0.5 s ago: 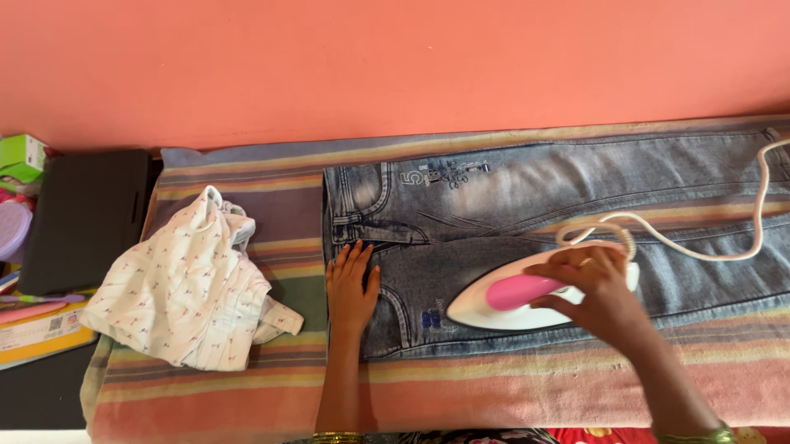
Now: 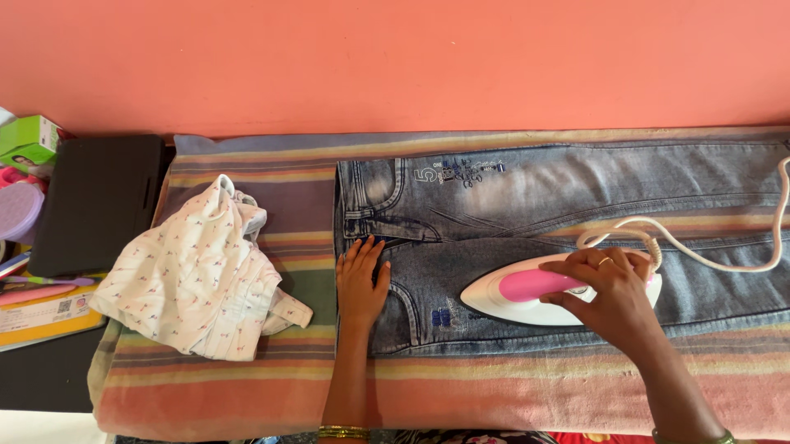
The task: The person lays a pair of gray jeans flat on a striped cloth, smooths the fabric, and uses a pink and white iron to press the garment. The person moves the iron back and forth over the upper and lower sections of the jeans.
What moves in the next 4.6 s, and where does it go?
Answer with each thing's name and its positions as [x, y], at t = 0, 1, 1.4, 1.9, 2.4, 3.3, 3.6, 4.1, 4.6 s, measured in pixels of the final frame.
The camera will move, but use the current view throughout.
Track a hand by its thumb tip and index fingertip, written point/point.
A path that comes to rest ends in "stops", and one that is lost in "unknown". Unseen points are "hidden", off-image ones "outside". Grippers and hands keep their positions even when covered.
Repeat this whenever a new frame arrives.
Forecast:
pink and white iron: [558, 289] [481, 294] [456, 286] [526, 300] [575, 296] [464, 302] [462, 303] [493, 307] [580, 300]
left hand: [387, 263]/[381, 242] [368, 264]/[373, 239] [352, 264]/[355, 238] [382, 262]/[372, 243] [375, 264]/[373, 244] [364, 264]/[368, 247] [365, 262]/[370, 248] [369, 263]/[369, 247] [375, 263]/[363, 242]
right hand: [543, 301]/[546, 266] [446, 287]/[464, 255] [421, 284]/[427, 247] [509, 309]/[495, 273] [572, 319]/[546, 285] [444, 307]/[440, 273] [443, 311]/[433, 280] [480, 319]/[462, 288] [575, 311]/[560, 275]

